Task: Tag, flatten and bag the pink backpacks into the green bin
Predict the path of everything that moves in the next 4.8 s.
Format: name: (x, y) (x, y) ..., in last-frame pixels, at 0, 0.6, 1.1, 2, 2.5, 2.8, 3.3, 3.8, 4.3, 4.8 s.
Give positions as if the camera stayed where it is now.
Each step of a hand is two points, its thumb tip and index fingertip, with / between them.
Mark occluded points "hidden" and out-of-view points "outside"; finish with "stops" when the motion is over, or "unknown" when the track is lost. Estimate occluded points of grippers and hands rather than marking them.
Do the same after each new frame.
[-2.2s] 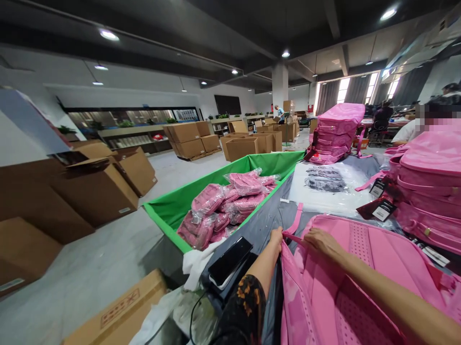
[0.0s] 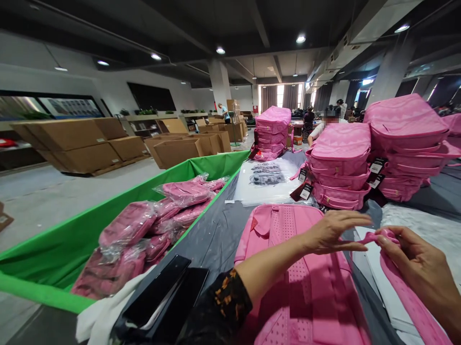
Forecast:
pink backpack: (297, 278) (299, 291) (289, 275) (292, 325) (292, 287) (297, 289) (291, 281) (292, 275) (289, 269) (292, 278)
left hand: (362, 246)/(366, 224) (331, 265)/(333, 272) (273, 224)/(269, 226) (271, 248)/(272, 239) (294, 238)/(284, 218) (299, 248)/(288, 227) (295, 242)/(288, 221) (296, 239)/(286, 220) (289, 236)/(287, 222) (287, 232)/(287, 222)
right hand: (376, 236)/(378, 235) (324, 204)/(326, 200) (295, 217)/(295, 206) (296, 247)/(296, 240) (286, 218)/(292, 215) (294, 216)/(291, 211) (300, 218)/(300, 212) (272, 209)/(268, 205) (257, 213)/(256, 208) (282, 258)/(279, 247)

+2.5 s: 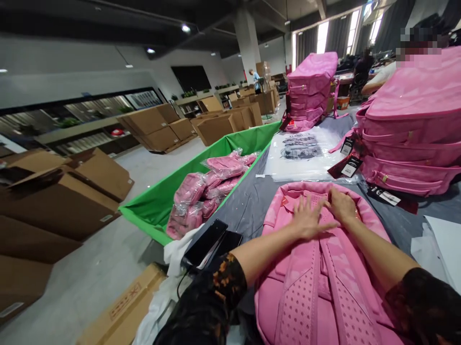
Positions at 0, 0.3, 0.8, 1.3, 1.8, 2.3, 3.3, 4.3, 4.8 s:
pink backpack: (323, 268) (328, 273) (321, 259) (320, 254) (317, 247) (322, 261) (318, 244) (309, 254) (296, 225)
left hand: (329, 222)/(318, 198) (336, 233)/(323, 208) (331, 226)/(323, 201) (332, 223)/(320, 201) (323, 218)/(321, 202) (321, 214)/(322, 203) (325, 263)/(326, 261) (322, 220)/(313, 197) (322, 226)/(314, 198)
right hand: (321, 198)/(328, 196) (331, 196)/(327, 191) (338, 199)/(339, 193) (304, 187)/(300, 182) (287, 190)/(286, 185) (313, 240)/(310, 228) (308, 321)/(307, 321) (316, 217)/(309, 204) (301, 170)/(299, 166)

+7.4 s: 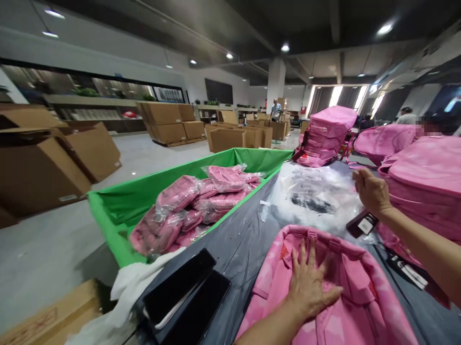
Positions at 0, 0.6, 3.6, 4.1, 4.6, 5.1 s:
pink backpack: (324, 307) outside outside outside (331, 339) (340, 301)
clear plastic bag: (317, 196) (325, 217) outside outside outside outside
left hand: (344, 294)/(333, 252) (310, 228)/(317, 226) outside/(214, 341) unknown
right hand: (352, 173)/(352, 180) (348, 243)/(345, 237) unknown

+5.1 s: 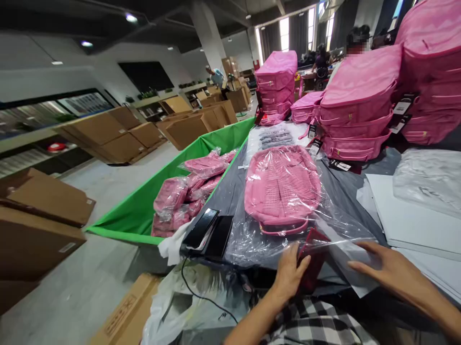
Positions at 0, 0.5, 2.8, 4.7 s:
clear plastic bag: (288, 209) (287, 209) (298, 213) (293, 218)
left hand: (308, 259)/(302, 246) (324, 255)/(332, 248) (280, 262)/(283, 251) (229, 274)/(228, 273)
right hand: (354, 259)/(354, 248) (347, 288)/(332, 276) (381, 261)/(384, 263) (365, 245)/(371, 256)

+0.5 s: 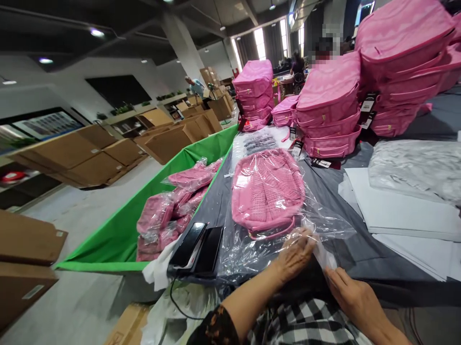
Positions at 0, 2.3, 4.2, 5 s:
clear plastic bag: (274, 211) (284, 212) (281, 219) (281, 213)
left hand: (313, 250)/(319, 242) (271, 264)/(272, 252) (220, 286)/(221, 285) (211, 284)/(225, 280)
right hand: (334, 278)/(321, 269) (362, 247)/(366, 249) (348, 234)/(356, 243) (363, 228)/(359, 236)

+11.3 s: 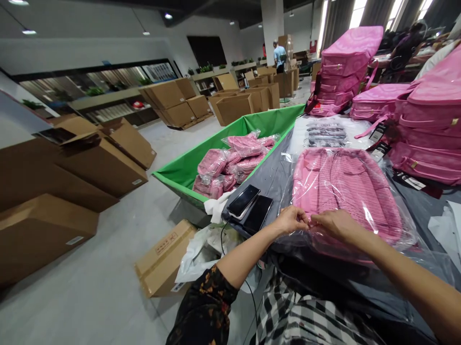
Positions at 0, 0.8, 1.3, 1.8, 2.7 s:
pink backpack: (344, 196) (344, 196) (353, 206) (302, 164) (241, 172)
clear plastic bag: (347, 206) (348, 209) (352, 210) (305, 171) (241, 172)
left hand: (311, 230)/(307, 227) (312, 223)/(307, 218) (312, 201)/(306, 191) (263, 184)/(252, 165) (327, 219)/(334, 210)

